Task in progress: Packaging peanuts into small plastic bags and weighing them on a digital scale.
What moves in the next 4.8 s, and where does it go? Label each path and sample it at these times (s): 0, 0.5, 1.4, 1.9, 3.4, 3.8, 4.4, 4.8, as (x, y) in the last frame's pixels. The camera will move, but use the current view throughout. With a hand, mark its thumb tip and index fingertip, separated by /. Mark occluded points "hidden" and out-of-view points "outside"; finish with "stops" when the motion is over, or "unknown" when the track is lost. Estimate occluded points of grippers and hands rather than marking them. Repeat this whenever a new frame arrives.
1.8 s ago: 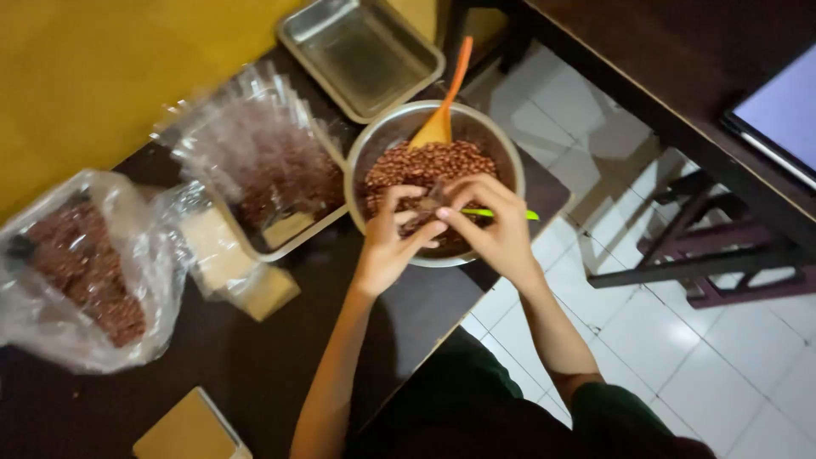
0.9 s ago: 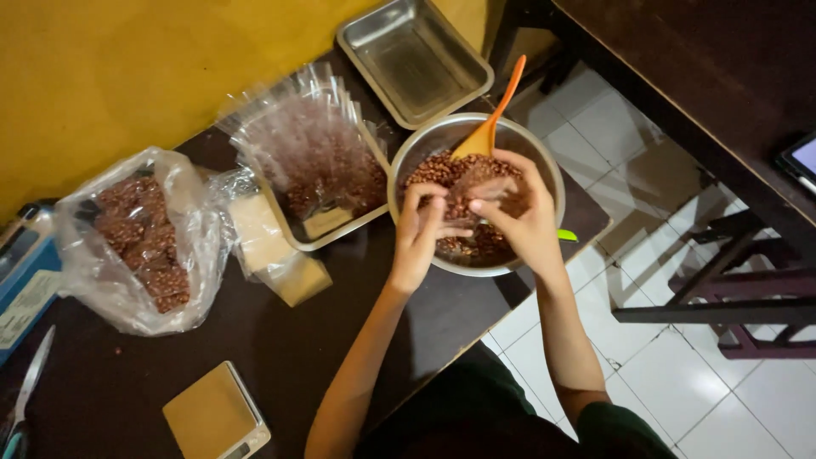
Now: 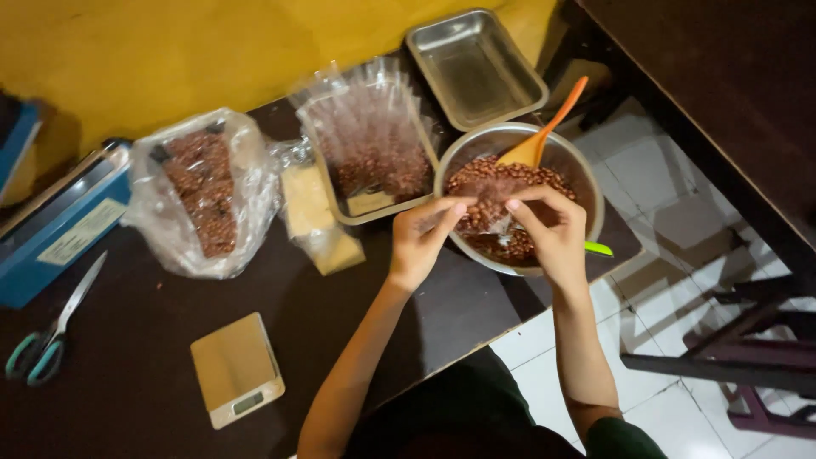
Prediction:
small clear bag of peanuts: (487, 209) (352, 255) (219, 349) stops
left hand: (464, 206)/(472, 197) (323, 260)/(319, 250) (176, 358)/(177, 361) (123, 376)/(159, 355) (103, 389)/(150, 362) stops
right hand: (504, 203)/(508, 197) (364, 240)/(364, 238) (212, 328)/(212, 323) (224, 301)/(221, 310) (217, 300)/(215, 314) stops

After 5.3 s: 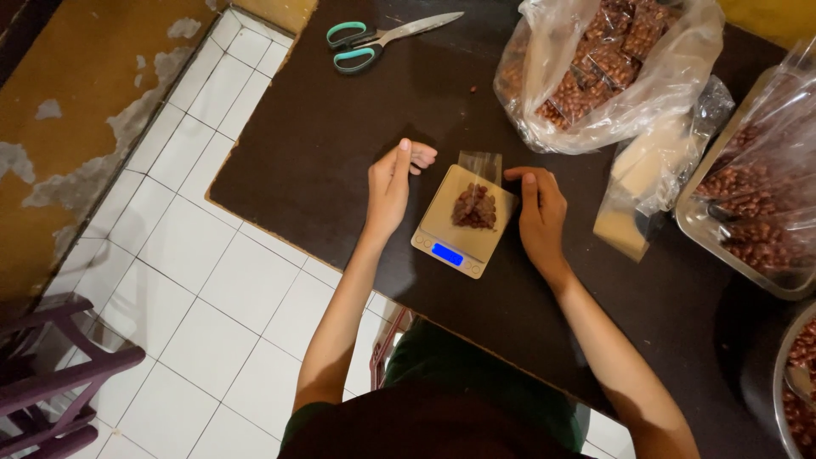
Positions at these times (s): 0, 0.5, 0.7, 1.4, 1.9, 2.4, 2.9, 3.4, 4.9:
left hand: (403, 141)/(433, 154) (402, 142)/(432, 154) (403, 142)/(433, 154) (461, 184)/(461, 182) (479, 223)/(473, 183) (479, 221)/(482, 180) (472, 220)/(478, 185) (467, 206)/(462, 190) (395, 145)/(434, 138)
right hand: (533, 169)/(508, 174) (532, 170)/(508, 175) (532, 169)/(508, 176) (498, 189)/(500, 188) (502, 194)/(503, 196) (475, 215)/(493, 182) (481, 210)/(487, 195) (487, 198)/(492, 188) (546, 166)/(522, 162)

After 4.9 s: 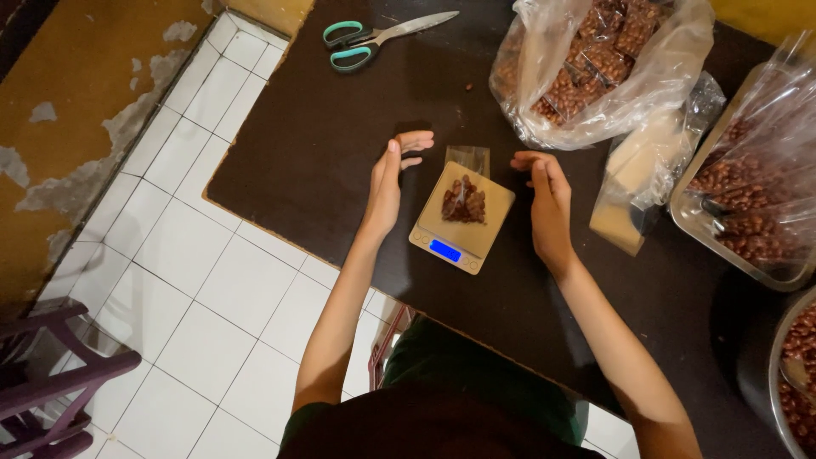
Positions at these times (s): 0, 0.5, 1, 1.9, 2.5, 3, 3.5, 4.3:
small clear bag of peanuts: (464, 191) (464, 191) (464, 191) (574, 200) (765, 217) (792, 225) (770, 211) (774, 221)
left hand: (391, 141)/(429, 134) (406, 143)/(433, 138) (449, 169)/(449, 167) (557, 188)/(561, 185) (743, 198)/(739, 196) (727, 214)/(733, 209) (757, 198)/(757, 193) (749, 246)/(780, 210)
right hand: (540, 161)/(516, 157) (533, 163)/(514, 158) (516, 171)/(502, 164) (603, 201)/(606, 195) (789, 243)/(807, 229) (763, 235)/(758, 238) (724, 246)/(770, 235) (715, 259)/(751, 247)

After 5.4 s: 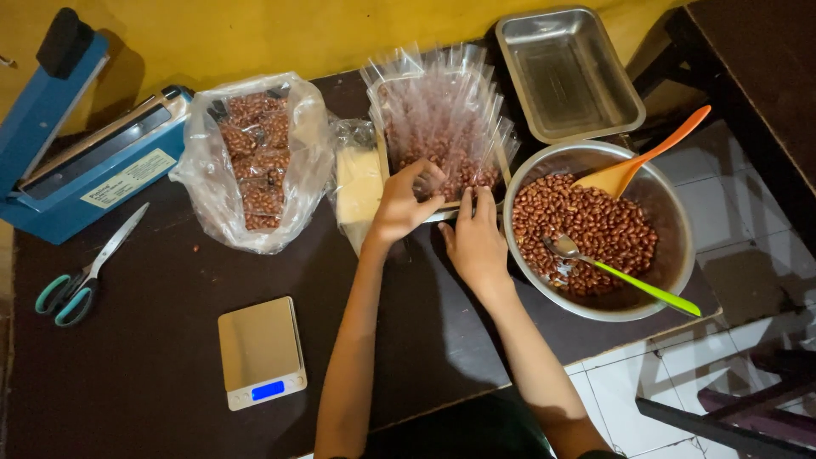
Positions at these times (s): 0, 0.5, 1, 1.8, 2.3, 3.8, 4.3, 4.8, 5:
small clear plastic bag: hidden hidden hidden hidden hidden (391, 252) (385, 261) (380, 261) (379, 266)
left hand: (443, 195)/(441, 176) (462, 198)/(457, 174) (462, 202)/(463, 187) (459, 201)/(455, 198) (412, 198)/(415, 193) (392, 255)/(389, 240) (385, 252)/(383, 257) (384, 254)/(379, 266) (382, 265)/(373, 271)
right hand: (441, 226)/(468, 192) (468, 219)/(477, 168) (429, 218)/(428, 218) (444, 234)/(443, 237) (428, 243)/(431, 238) (397, 239)/(397, 240) (381, 252)/(385, 260) (381, 248)/(379, 252) (384, 240)/(375, 262)

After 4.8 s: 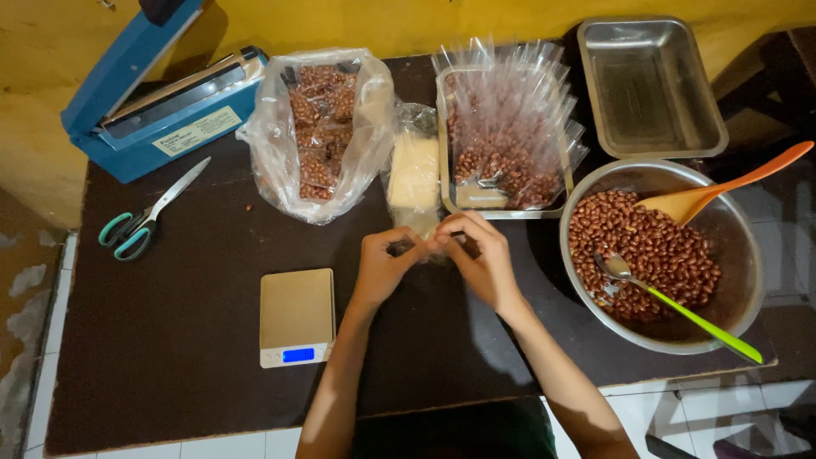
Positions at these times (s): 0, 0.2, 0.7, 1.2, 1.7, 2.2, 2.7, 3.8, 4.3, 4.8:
small clear plastic bag: (432, 250) (431, 255) (432, 270) (427, 246) (429, 244) (433, 250) (422, 247) (609, 283) (703, 255) (679, 248)
metal spoon with green handle: (677, 306) (677, 306) (677, 306) (677, 306) (677, 306) (677, 306) (677, 306) (669, 304) (695, 295) (756, 347)
left hand: (437, 243)/(429, 254) (433, 255)/(423, 259) (444, 270)/(434, 257) (421, 233)/(417, 228) (439, 243)/(441, 226) (442, 248)/(438, 242) (424, 236)/(419, 236) (589, 274)/(599, 265) (688, 247)/(695, 234) (676, 243)/(681, 231)
right hand: (436, 237)/(433, 241) (441, 230)/(428, 250) (431, 277)/(429, 283) (441, 240)/(427, 237) (444, 239)/(435, 258) (443, 242)/(452, 272) (430, 280)/(433, 270) (692, 330)/(701, 314) (722, 304)/(741, 298) outside

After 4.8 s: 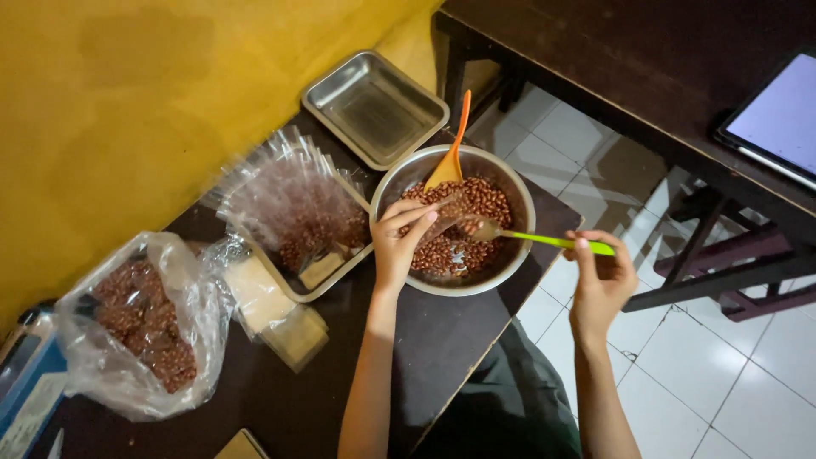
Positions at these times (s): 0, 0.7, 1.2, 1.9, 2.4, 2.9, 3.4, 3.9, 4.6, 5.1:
metal spoon with green handle: (535, 238) (521, 220) (491, 239) (478, 255) (546, 226) (519, 217) (488, 242) (539, 215) (535, 233) (519, 217)
left hand: (438, 215)/(435, 205) (440, 215)/(438, 205) (422, 204)/(423, 194) (427, 205)/(427, 195) (425, 212)/(424, 202) (426, 207)/(425, 199) (423, 205)/(421, 197) (425, 209)/(424, 200) (422, 205)/(424, 198) (430, 209)/(430, 203)
right hand: (577, 236)/(582, 232) (558, 229)/(564, 228) (517, 247)/(518, 241) (505, 251)/(506, 246) (607, 228)/(611, 229) (571, 231)/(575, 232) (518, 247)/(519, 244) (592, 225)/(599, 223) (590, 225)/(592, 226) (573, 229)/(577, 232)

